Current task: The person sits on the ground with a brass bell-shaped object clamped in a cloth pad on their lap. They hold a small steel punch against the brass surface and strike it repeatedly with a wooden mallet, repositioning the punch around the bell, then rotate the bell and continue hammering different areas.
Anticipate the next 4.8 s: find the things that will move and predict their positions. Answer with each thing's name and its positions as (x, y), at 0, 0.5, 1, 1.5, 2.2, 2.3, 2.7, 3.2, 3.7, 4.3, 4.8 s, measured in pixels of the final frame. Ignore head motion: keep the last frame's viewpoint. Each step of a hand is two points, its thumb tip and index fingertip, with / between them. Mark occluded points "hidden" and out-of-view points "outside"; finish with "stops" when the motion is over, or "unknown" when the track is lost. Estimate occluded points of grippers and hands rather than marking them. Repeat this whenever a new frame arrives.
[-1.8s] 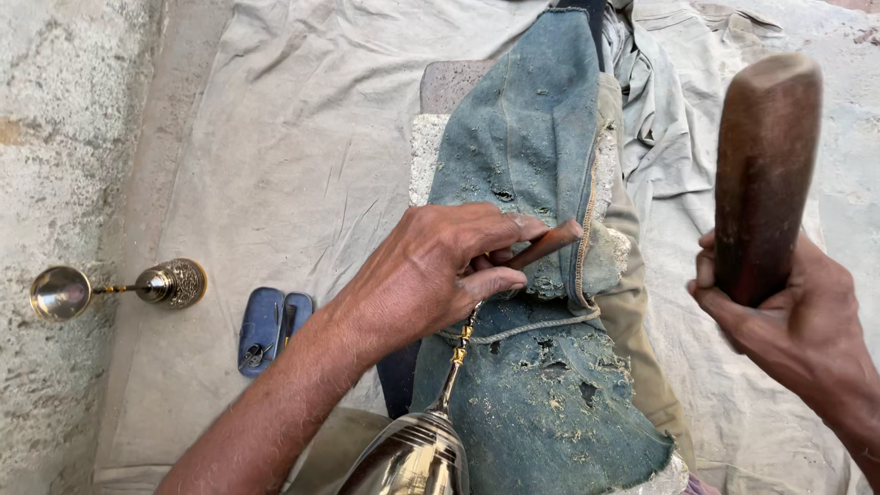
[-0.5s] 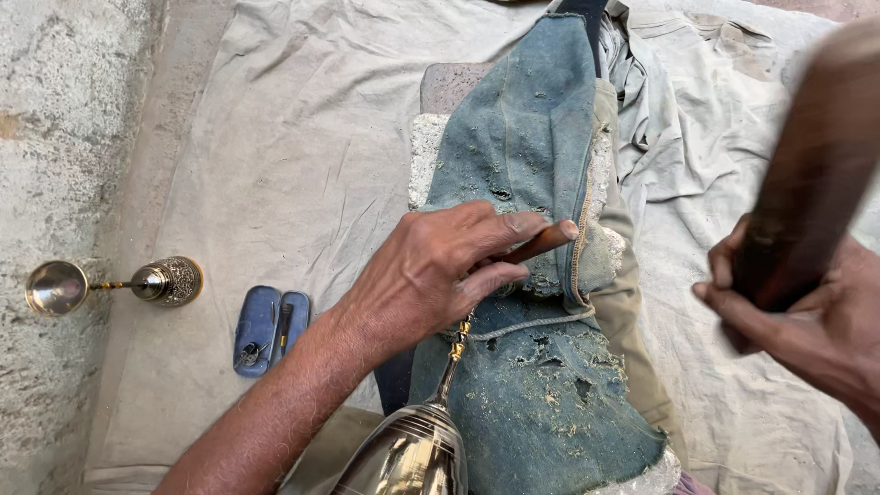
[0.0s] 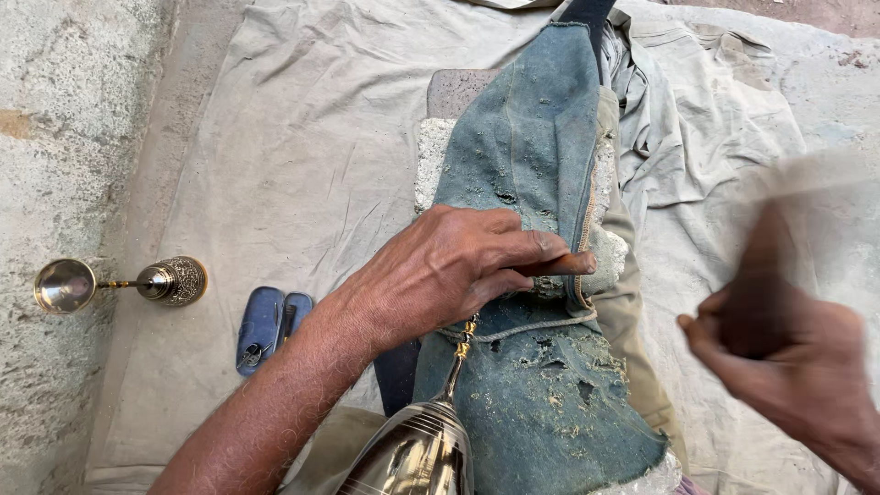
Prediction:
wooden mallet stick: (770, 268) (697, 316) (592, 367) (524, 388) (761, 297) (826, 330) (796, 201) (711, 178) (649, 224) (665, 241) (727, 149)
small steel punch: (555, 265) (495, 212) (461, 349) (482, 348) (490, 214) (496, 211) (525, 227) (532, 239) (524, 234) (524, 244) (521, 229)
smooth shiny brass goblet: (435, 418) (435, 418) (443, 439) (420, 448) (433, 412) stops
left hand: (526, 294)/(573, 249) (488, 268)/(500, 218) (454, 376)/(489, 345) (473, 368)/(466, 359) (505, 258)/(499, 223) (506, 259)/(514, 204) (520, 273)/(529, 218) (516, 277)/(542, 222) (510, 279)/(527, 214) (509, 285)/(530, 227) (518, 270)/(523, 205)
right hand: (678, 324)/(701, 313) (648, 379)/(661, 340) (653, 461)/(557, 448) outside/(481, 465) (728, 407)/(722, 287) (750, 394)/(768, 266) (707, 306)/(718, 264) (702, 272)/(698, 217) (701, 275)/(700, 240) (732, 287)/(724, 249) (735, 254)/(734, 222)

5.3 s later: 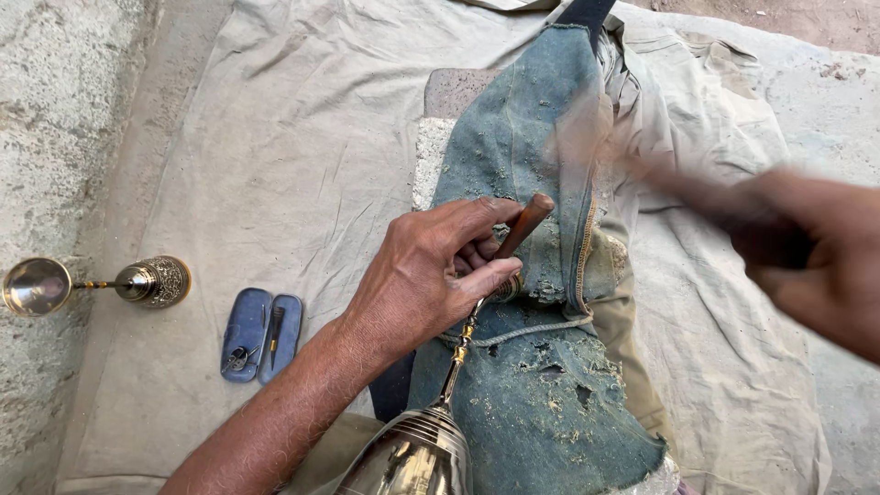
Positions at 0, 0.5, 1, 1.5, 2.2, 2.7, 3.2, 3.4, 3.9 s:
wooden mallet stick: (694, 195) (736, 234) (827, 293) (612, 338) (537, 400) (716, 325) (792, 283) (740, 267) (746, 241)
small steel punch: (521, 230) (535, 248) (533, 246) (415, 327) (492, 376) (499, 220) (539, 256) (546, 253) (557, 267)
smooth shiny brass goblet: (433, 419) (433, 419) (433, 419) (433, 419) outside (429, 426) stops
left hand: (513, 275)/(518, 208) (522, 284)/(551, 223) (520, 282)/(552, 221) (412, 344)/(432, 362) (465, 397)/(446, 392) (501, 266)/(497, 234) (519, 291)/(553, 239) (519, 285)/(553, 224) (529, 294)/(572, 242)
right hand: (753, 273)/(719, 221) (713, 327)/(742, 297) (741, 275)/(772, 263) (583, 475)/(576, 422) outside/(484, 467) (709, 428)/(694, 340) (696, 358)/(715, 323) (664, 341)/(694, 318) (654, 290)/(671, 266)

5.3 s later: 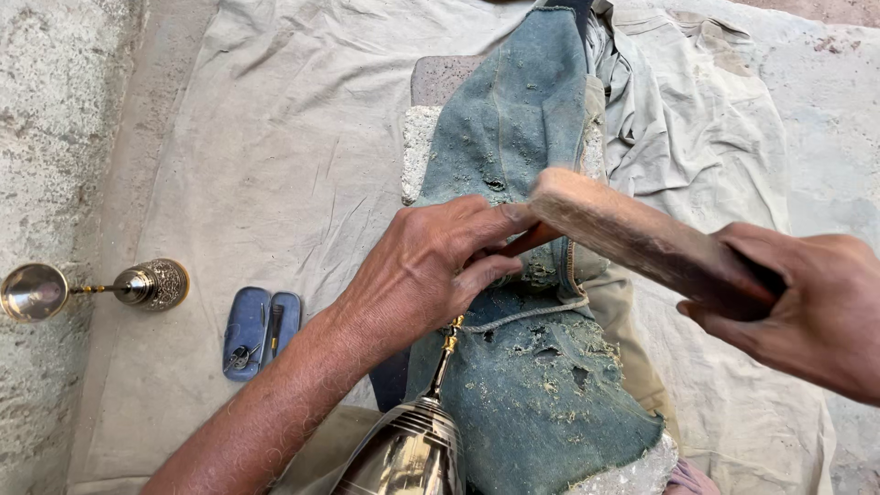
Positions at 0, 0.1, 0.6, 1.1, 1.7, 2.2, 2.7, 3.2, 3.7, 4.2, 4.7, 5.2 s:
wooden mallet stick: (653, 247) (770, 171) (757, 225) (812, 294) (689, 277) (555, 368) (571, 366) (794, 220) (675, 169) (648, 178) (746, 116) (692, 96)
small steel punch: (529, 241) (528, 230) (532, 240) (540, 258) (498, 224) (421, 275) (447, 218) (506, 220) (501, 215) (500, 212) (503, 217) (486, 205)
smooth shiny brass goblet: (424, 412) (424, 412) (424, 412) (424, 412) (424, 412) (435, 426) (429, 406) stops
left hand: (520, 270)/(538, 211) (516, 270)/(530, 208) (512, 274)/(540, 214) (513, 281)/(554, 238) (492, 265)/(508, 205) (423, 315)/(449, 324) (469, 251)/(468, 210) (503, 258)/(514, 198) (500, 254)/(503, 187) (502, 257)/(504, 188) (500, 265)/(510, 196) (495, 248)/(487, 185)
right hand: (692, 313)/(710, 278) (689, 302)/(711, 271) (686, 321)/(725, 299) (684, 327)/(708, 298) (658, 359)/(681, 327) (599, 465)/(522, 459) (546, 494)/(500, 441) (692, 349)/(701, 279) (719, 240)/(716, 195) (728, 255)/(701, 200) (718, 249)/(711, 190) (727, 208)/(733, 147)

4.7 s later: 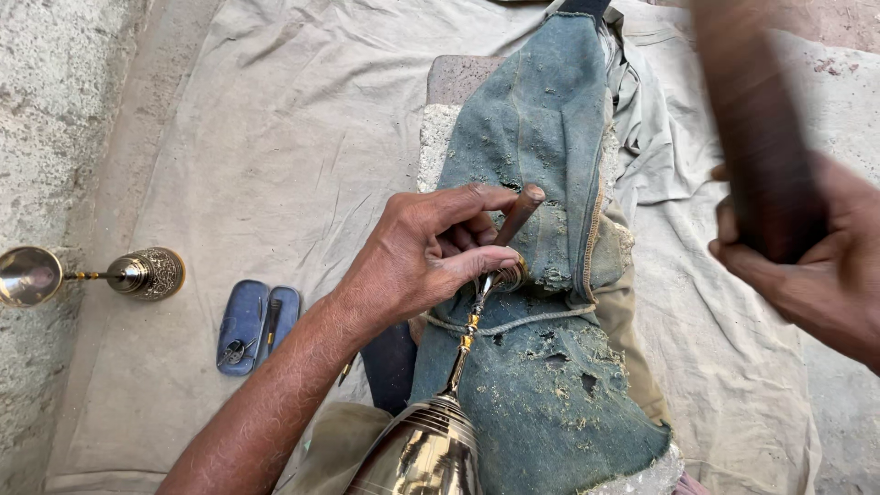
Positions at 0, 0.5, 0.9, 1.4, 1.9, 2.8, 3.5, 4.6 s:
wooden mallet stick: (759, 131) (707, 108) (627, 152) (807, 157) (654, 247) (688, 282) (699, 287) (673, 283)
small steel punch: (516, 220) (499, 207) (491, 206) (519, 225) (519, 241) (568, 258) (577, 266) (564, 258)
left hand: (511, 268)/(524, 199) (507, 251)/(502, 187) (503, 250)/(492, 186) (517, 266)/(534, 195) (513, 269)/(536, 210) (545, 284)/(589, 234) (545, 286)/(593, 244) (540, 282)/(597, 235)
right hand: (725, 261)/(721, 202) (737, 221)/(746, 160) (750, 196)/(696, 142) (730, 217)/(758, 132) (700, 304)/(721, 270) (658, 357)/(674, 330) (681, 327)/(698, 296) (695, 315)/(707, 289)

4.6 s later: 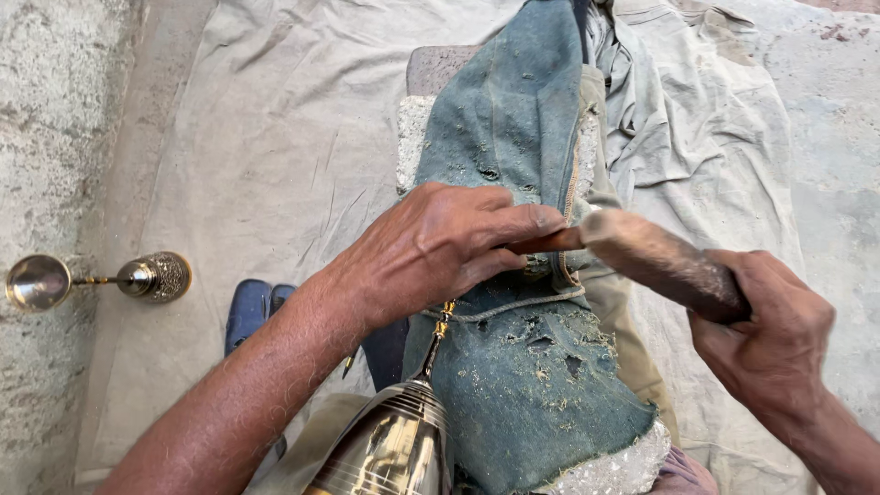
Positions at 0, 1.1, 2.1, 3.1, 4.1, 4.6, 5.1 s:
wooden mallet stick: (667, 264) (744, 206) (687, 175) (611, 154) (577, 121) (550, 138) (560, 118)
small steel punch: (545, 242) (530, 226) (508, 212) (479, 203) (459, 207) (451, 206) (450, 201)
left hand: (522, 267)/(575, 218) (513, 256)/(537, 199) (504, 247)/(513, 185) (484, 241)/(480, 186) (473, 236)/(467, 189) (468, 235)/(458, 187) (470, 233)/(453, 185)
right hand: (690, 296)/(700, 268) (697, 256)/(713, 231) (737, 230)/(741, 189) (715, 204)/(701, 159) (702, 183)/(685, 124) (688, 175)/(662, 118) (698, 168)/(681, 119)

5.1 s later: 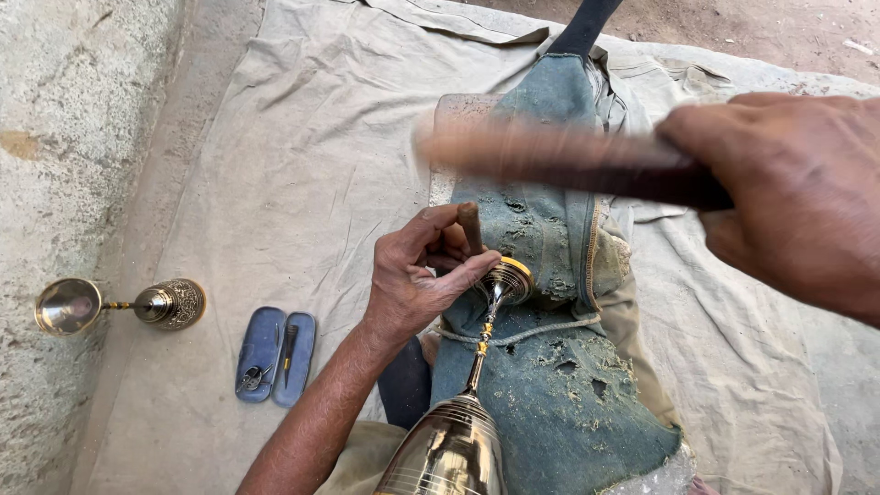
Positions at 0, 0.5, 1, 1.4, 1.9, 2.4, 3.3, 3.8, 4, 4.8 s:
wooden mallet stick: (575, 158) (666, 61) (599, 346) (535, 370) (523, 374) (666, 320) (713, 225) (659, 249) (658, 253) (685, 170)
small steel punch: (472, 232) (460, 234) (424, 299) (448, 232) (499, 236) (508, 228) (539, 246) (534, 246) (531, 250) (513, 235)
left hand: (490, 262)/(475, 217) (483, 261)/(462, 209) (425, 321)/(448, 326) (461, 259)/(482, 256) (509, 272)/(516, 249) (519, 267)/(523, 216) (525, 280)/(549, 225) (529, 277)/(544, 219) (525, 278)/(543, 222) (514, 272)/(519, 213)
right hand: (703, 204)/(685, 161) (634, 130)/(625, 97) (644, 483)/(571, 429) (589, 463)/(514, 451) (557, 486)/(510, 428) (645, 463)/(639, 375) (703, 323)/(731, 290) (700, 310)/(728, 282) (698, 312)/(721, 279) (705, 269)/(694, 183)

